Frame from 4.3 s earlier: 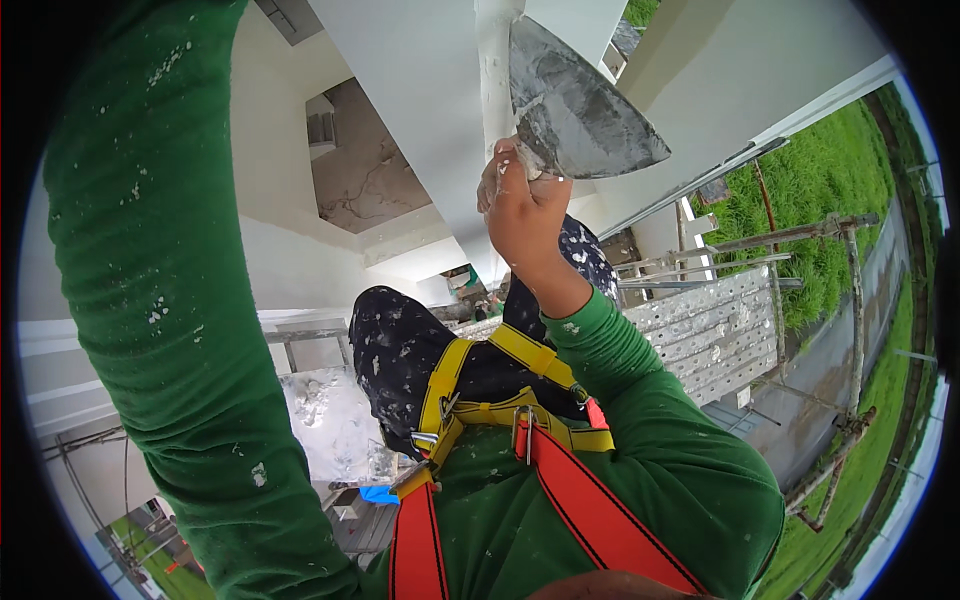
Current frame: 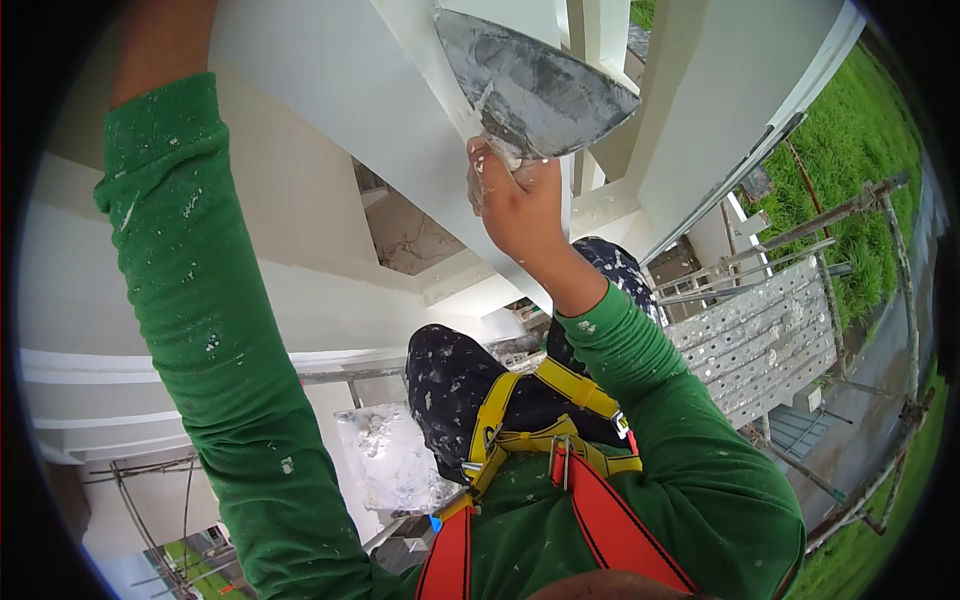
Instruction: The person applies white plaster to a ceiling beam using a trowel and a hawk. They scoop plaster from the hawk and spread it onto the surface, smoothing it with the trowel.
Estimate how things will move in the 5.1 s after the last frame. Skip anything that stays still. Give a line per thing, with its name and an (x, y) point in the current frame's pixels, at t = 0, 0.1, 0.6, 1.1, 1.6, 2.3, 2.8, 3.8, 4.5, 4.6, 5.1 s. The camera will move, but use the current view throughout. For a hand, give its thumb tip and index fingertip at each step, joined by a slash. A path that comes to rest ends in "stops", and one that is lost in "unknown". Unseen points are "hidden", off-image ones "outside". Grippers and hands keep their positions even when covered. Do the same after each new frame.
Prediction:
wide metal putty knife: (525, 99) (538, 53) (593, 297) (589, 256) (618, 234) (574, 277) (574, 184) (507, 245) (521, 240) (511, 241) (518, 245)
right hand: (471, 152)/(470, 169) (469, 125)/(467, 138) (576, 332)/(578, 329) (574, 296)/(575, 284) (624, 284)/(620, 262) (607, 277)/(590, 256) (599, 159)/(580, 159) (569, 197)/(547, 212) (624, 217)/(586, 225) (601, 211)/(569, 221) (620, 218)/(581, 222)

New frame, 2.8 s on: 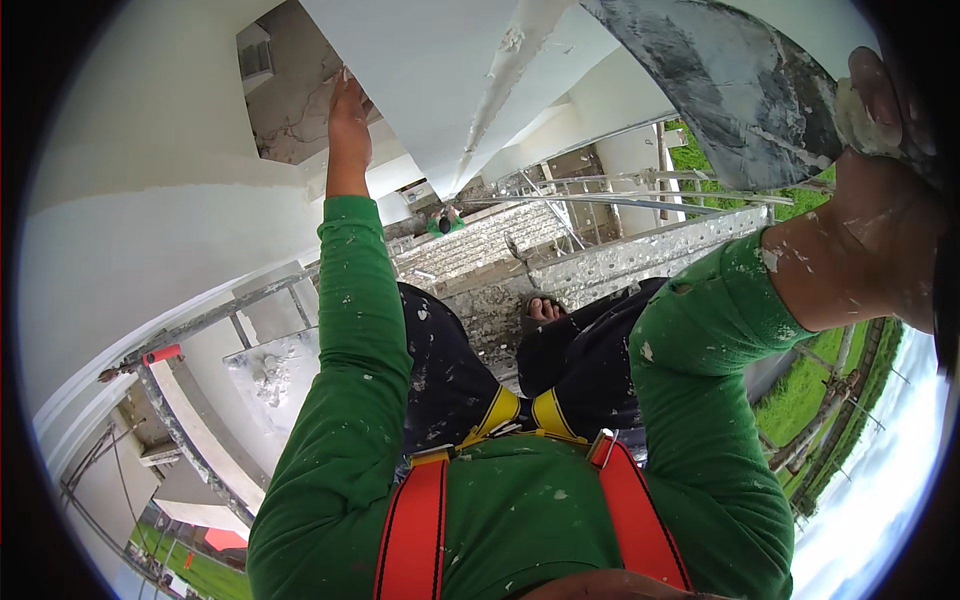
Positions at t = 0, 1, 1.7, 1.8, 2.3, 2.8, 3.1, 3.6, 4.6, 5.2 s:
wide metal putty knife: (750, 102) (549, 155) (596, 156) (593, 158) (581, 163) (631, 167) (619, 167) (568, 163) (561, 164) (527, 162)
right hand: (835, 112)/(797, 81) (769, 133)/(704, 132) (824, 216)/(776, 199) (801, 186)/(754, 177) (797, 199)/(748, 176) (771, 183)/(732, 166) (730, 150)/(722, 132) (697, 128)/(672, 130) (609, 107)/(598, 121) (580, 100)/(572, 121)

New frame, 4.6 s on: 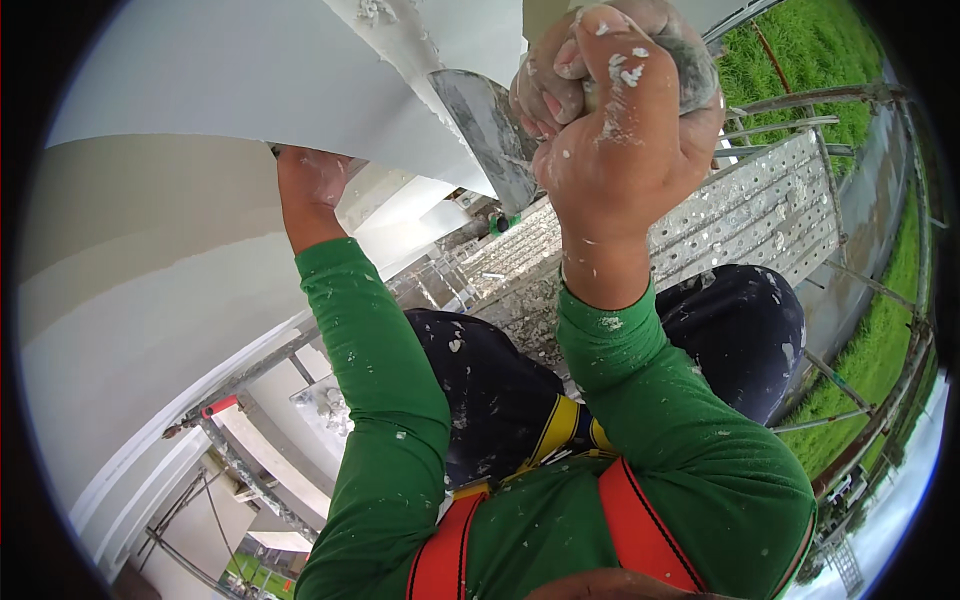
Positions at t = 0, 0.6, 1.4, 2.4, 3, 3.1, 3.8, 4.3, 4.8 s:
wide metal putty knife: (495, 132) (480, 143) (478, 166) (510, 200) (514, 171) (499, 165) (469, 168) stops
left hand: (297, 125)/(318, 107) (295, 119)/(314, 101) (296, 115)/(317, 96) (290, 113)/(311, 97) (286, 119)/(308, 104) (284, 119)/(306, 105) (286, 114)/(306, 95) stops
right hand: (526, 37)/(522, 61) (514, 49)/(515, 76) (488, 104)/(490, 123) (589, 154)/(571, 162) (483, 197)/(477, 157) (478, 184)/(480, 128) (470, 158)/(471, 126) (475, 154)/(477, 123) (468, 160)/(476, 127)

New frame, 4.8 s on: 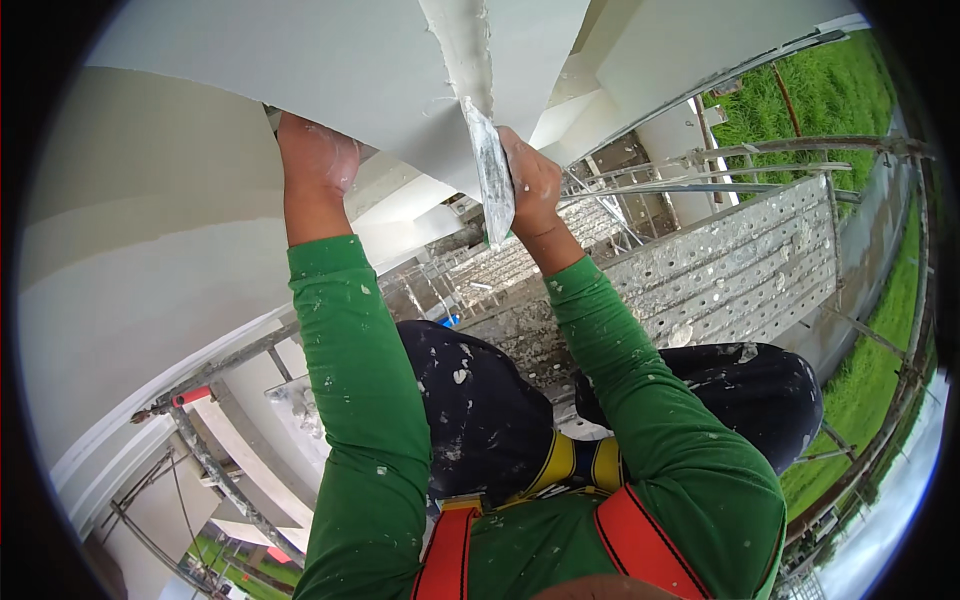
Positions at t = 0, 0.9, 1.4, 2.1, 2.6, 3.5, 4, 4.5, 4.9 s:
wide metal putty knife: (490, 172) (479, 146) (483, 156) (478, 150) (490, 151) (469, 140) (525, 169) (521, 181) (528, 155)
right hand: (487, 164)/(501, 130) (477, 130)/(492, 88) (478, 135)/(499, 88) (472, 132)/(493, 86) (483, 135)/(503, 92) (476, 128)/(491, 82) (500, 145)/(504, 120) (494, 182)/(497, 166) (494, 159)/(494, 146)

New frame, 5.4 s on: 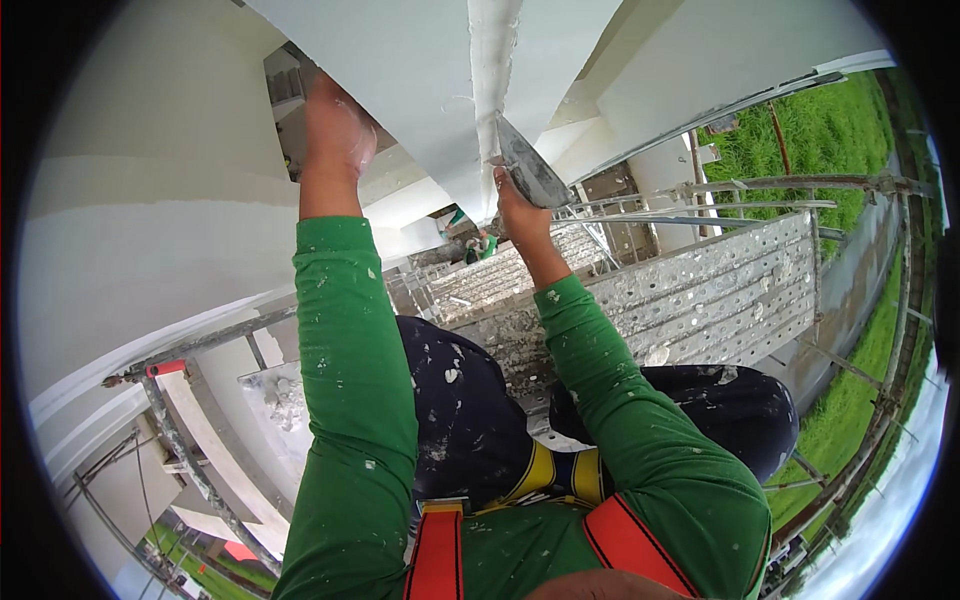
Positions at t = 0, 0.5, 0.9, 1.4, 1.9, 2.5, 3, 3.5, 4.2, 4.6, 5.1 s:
wide metal putty knife: (528, 169) (548, 143) (550, 147) (582, 120) (579, 122) (597, 102) (652, 27) (619, 51) (644, 10) (631, 43) (620, 77)
right hand: (498, 169)/(500, 162) (503, 152)/(501, 142) (502, 142)/(500, 133) (508, 127)/(503, 115) (510, 110)/(506, 96) (516, 86)/(508, 73) (523, 24)/(517, 22) (522, 32)/(511, 28) (526, 2)/(508, 11) (503, 1)/(490, 9) (536, 69)/(545, 35)

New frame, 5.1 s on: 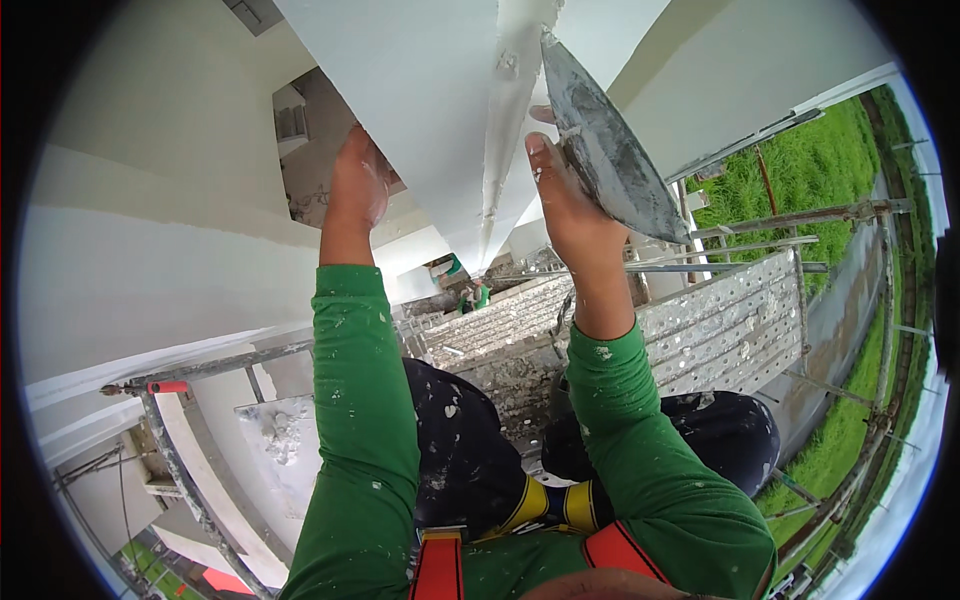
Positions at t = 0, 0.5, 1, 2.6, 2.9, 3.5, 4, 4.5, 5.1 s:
wide metal putty knife: (605, 150) (584, 181) (714, 247) (506, 246) (510, 244) (515, 244) (516, 233) (506, 254) (512, 240)
left hand: (363, 117)/(388, 104) (364, 112)/(391, 103) (361, 106)/(382, 99) (357, 118)/(385, 110) (349, 120)/(372, 103) (353, 120)/(375, 103) (341, 123)/(362, 105) (357, 118)/(382, 109) (357, 118)/(379, 108)
right hand: (536, 143)/(544, 114) (527, 168)/(532, 135) (681, 197)/(706, 193) (502, 258)/(506, 258) (502, 256)/(508, 264) (502, 257)/(508, 262) (510, 247)/(525, 261) (498, 266)/(509, 278) (508, 256)/(517, 267)

